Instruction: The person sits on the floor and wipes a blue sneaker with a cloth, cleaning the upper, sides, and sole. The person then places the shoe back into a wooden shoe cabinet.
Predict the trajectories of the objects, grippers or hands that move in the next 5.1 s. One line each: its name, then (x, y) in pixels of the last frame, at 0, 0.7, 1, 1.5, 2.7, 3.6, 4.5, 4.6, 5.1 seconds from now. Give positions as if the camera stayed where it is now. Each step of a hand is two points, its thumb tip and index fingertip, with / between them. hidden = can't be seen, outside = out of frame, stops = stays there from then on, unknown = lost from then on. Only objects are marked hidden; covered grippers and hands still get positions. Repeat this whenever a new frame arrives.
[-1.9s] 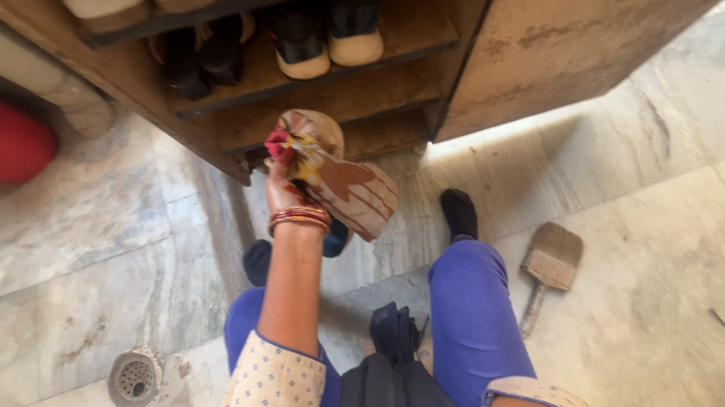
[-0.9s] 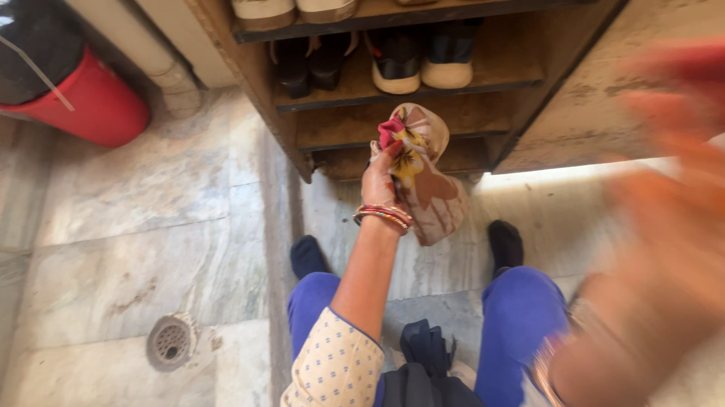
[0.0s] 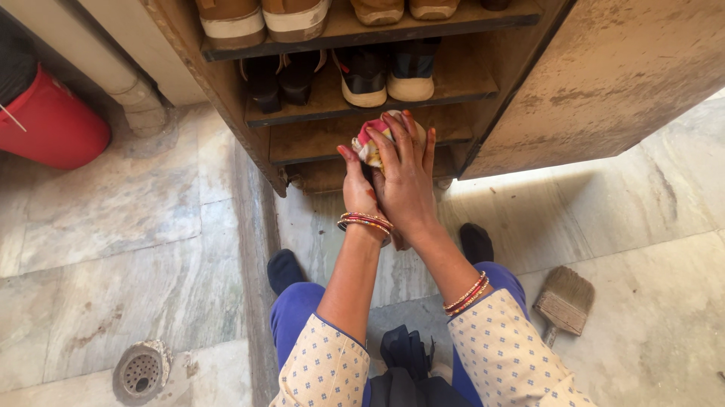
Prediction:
blue sneaker with white sole: (385, 170) (347, 168) (361, 141) (353, 140) (360, 150) (354, 147) (343, 223) (342, 224) (350, 218)
floral patterned cloth: (383, 145) (384, 129) (363, 147) (368, 158) (378, 139) (383, 153) (444, 224) (450, 230) (434, 245)
left hand: (342, 149)/(375, 134) (357, 146)/(370, 133) (328, 144)/(359, 122) (326, 147)/(353, 132) (338, 141)/(360, 135) (320, 139)/(348, 142) (422, 199)/(405, 205) (421, 202)/(405, 205) (397, 163)/(388, 180)
right hand: (375, 167)/(373, 130) (386, 148)/(382, 107) (370, 169)/(353, 129) (377, 176)/(365, 137) (388, 165)/(381, 122) (379, 164)/(382, 133) (424, 182)/(409, 158) (418, 185)/(408, 164) (407, 199)/(403, 184)

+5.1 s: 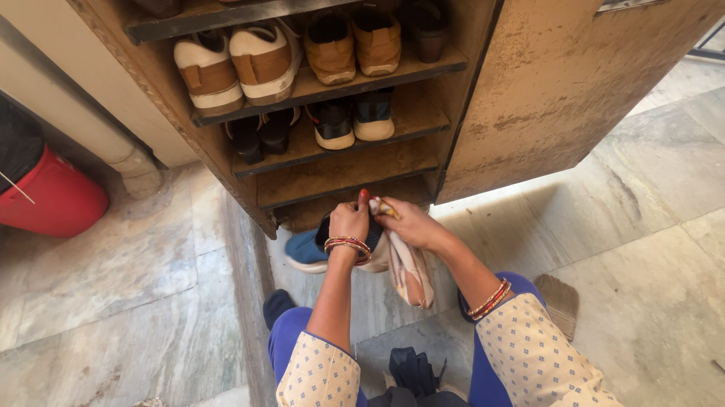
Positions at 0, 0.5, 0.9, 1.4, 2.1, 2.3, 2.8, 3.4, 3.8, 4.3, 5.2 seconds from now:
blue sneaker with white sole: (331, 244) (350, 234) (375, 253) (385, 220) (345, 178) (352, 178) (393, 201) (299, 175) (312, 174) (365, 180) (381, 204)
floral patterned cloth: (406, 258) (404, 261) (414, 261) (410, 253) (359, 249) (372, 249) (422, 209) (339, 243) (351, 236) (394, 201) (440, 175)
left hand: (365, 190)/(362, 207) (387, 194)/(375, 221) (397, 210)/(386, 228) (391, 206)/(383, 223) (328, 189)/(347, 187) (328, 192)/(348, 182) (373, 202)/(398, 197) (270, 199)/(297, 181) (279, 198)/(310, 179) (323, 194)/(357, 181) (383, 206)/(388, 220)
right hand: (377, 219)/(373, 208) (382, 200)/(375, 198) (378, 208)/(378, 204) (403, 199)/(404, 185) (358, 242)/(353, 216) (375, 215)/(379, 193) (431, 165)/(447, 157) (339, 234)/(335, 205) (357, 225)/(346, 207) (403, 186)/(395, 168) (446, 159)/(446, 138)

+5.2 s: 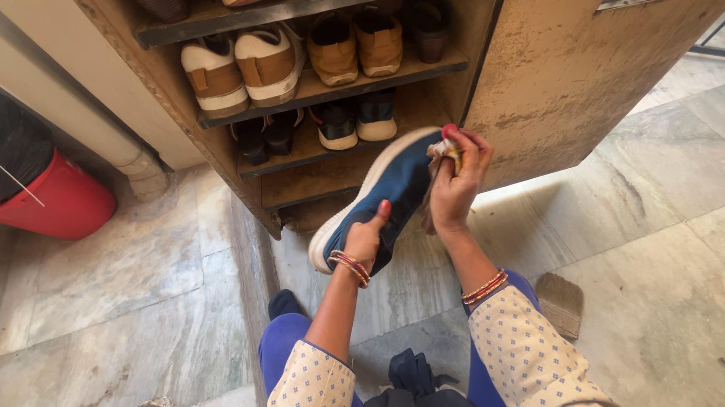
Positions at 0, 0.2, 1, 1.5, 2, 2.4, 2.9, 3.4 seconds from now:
blue sneaker with white sole: (383, 200) (367, 218) (359, 231) (352, 214) (354, 200) (351, 169) (337, 176) (381, 165)
floral patterned cloth: (439, 170) (451, 182) (376, 214) (424, 186) (424, 183) (395, 248) (388, 282) (413, 271)
left hand: (384, 202)/(390, 216) (400, 212)/(388, 233) (387, 249)/(385, 240) (390, 211)/(388, 207) (372, 195)/(373, 222) (318, 182)/(337, 169) (311, 186)/(326, 170) (346, 177)/(374, 166)
right hand: (445, 154)/(446, 133) (428, 160)/(429, 137) (372, 220)/(352, 206) (411, 184)/(393, 171) (436, 164)/(435, 144) (392, 207)/(390, 186) (362, 243)/(363, 208) (395, 219)/(392, 215)

